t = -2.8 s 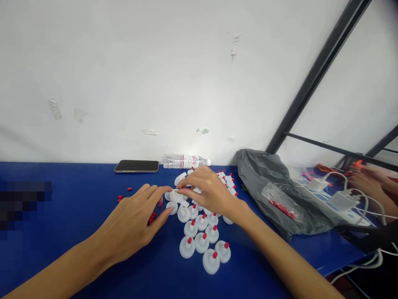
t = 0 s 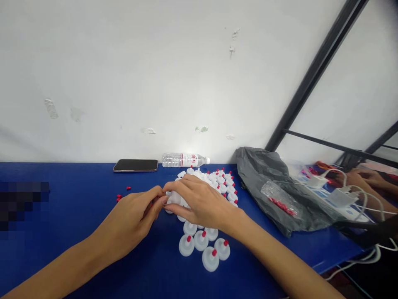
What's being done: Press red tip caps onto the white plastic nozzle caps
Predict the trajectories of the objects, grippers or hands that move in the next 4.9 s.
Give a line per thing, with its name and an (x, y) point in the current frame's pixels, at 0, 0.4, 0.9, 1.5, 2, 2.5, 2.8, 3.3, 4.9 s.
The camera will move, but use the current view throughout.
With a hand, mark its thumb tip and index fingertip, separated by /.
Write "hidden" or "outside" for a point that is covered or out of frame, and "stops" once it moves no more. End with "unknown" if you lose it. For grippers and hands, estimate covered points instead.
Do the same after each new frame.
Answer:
white plastic nozzle cap: (175, 199) (176, 196) (206, 178) hidden hidden hidden hidden hidden hidden
white plastic nozzle cap: hidden hidden hidden hidden (189, 168) (171, 194) (168, 193) (165, 193) hidden
left hand: (167, 197)/(159, 213) (167, 195)/(159, 214) (159, 196)/(151, 208) (151, 197)/(153, 207) (150, 194)/(152, 204) (159, 194)/(156, 201) (158, 194)/(155, 209) (160, 189)/(155, 210) unknown
right hand: (164, 209)/(163, 193) (164, 204)/(166, 193) (189, 180)/(196, 178) (186, 168)/(189, 173) (185, 167)/(188, 168) (166, 203)/(161, 192) (165, 203)/(157, 185) (165, 196)/(154, 186) (207, 174)/(208, 167)

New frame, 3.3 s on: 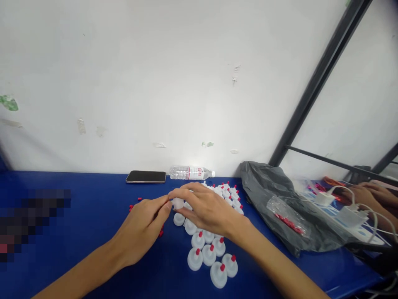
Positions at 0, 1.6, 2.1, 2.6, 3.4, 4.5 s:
white plastic nozzle cap: hidden hidden hidden (218, 180) (187, 211) hidden
right hand: (178, 206)/(170, 197) (213, 186)/(214, 180) (211, 188)/(212, 182) (213, 179)/(213, 176) (178, 222)/(177, 201) (218, 183)/(220, 183)

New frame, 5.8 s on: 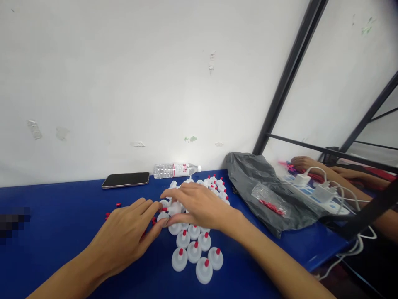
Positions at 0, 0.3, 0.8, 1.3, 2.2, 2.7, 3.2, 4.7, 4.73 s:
white plastic nozzle cap: (175, 208) (168, 215) (196, 170) hidden hidden hidden hidden hidden hidden
left hand: (161, 215)/(161, 214) (156, 215)/(154, 229) (149, 194)/(133, 222) (155, 210)/(158, 203) (163, 215)/(161, 188) (156, 208)/(148, 178) (153, 206)/(148, 179) (153, 206)/(149, 188) (153, 206)/(149, 188)
right hand: (164, 226)/(164, 197) (155, 237)/(158, 206) (188, 178)/(189, 168) (189, 182)/(190, 182) (218, 179)/(220, 174) (214, 172)/(216, 167) (209, 172)/(211, 166) (204, 177)/(207, 173) (205, 177)/(207, 171)

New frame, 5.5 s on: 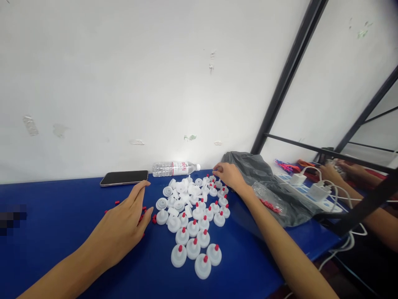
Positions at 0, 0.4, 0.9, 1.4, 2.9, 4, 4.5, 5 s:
right hand: (212, 175)/(214, 170) (212, 172)/(214, 167) (205, 171)/(207, 165) (206, 173)/(208, 167) (210, 174)/(212, 169) (207, 167)/(208, 162) (205, 165)/(207, 160) (203, 169)/(204, 163)

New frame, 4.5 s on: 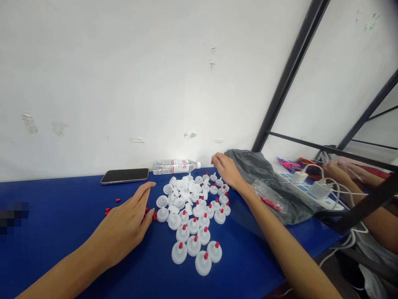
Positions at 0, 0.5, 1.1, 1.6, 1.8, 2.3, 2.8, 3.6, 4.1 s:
left hand: (152, 205)/(154, 187) (152, 206)/(154, 187) (153, 202)/(159, 183) (159, 212)/(164, 209) (161, 215)/(165, 212) (157, 218)/(161, 221) (154, 226)/(155, 235) (155, 223)/(155, 233) (155, 221)/(156, 231)
right hand: (206, 163)/(207, 158) (203, 167)/(205, 161) (193, 172)/(192, 176) (164, 212)/(174, 219) (164, 217)/(178, 225) (211, 157)/(204, 157) (217, 167)/(220, 163) (197, 183)/(196, 175) (197, 184)/(196, 177)

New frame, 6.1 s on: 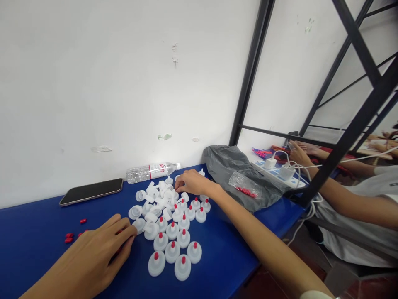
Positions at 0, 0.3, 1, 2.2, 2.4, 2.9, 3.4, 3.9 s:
white plastic nozzle cap: hidden hidden hidden hidden hidden (187, 180) (140, 199) (130, 220)

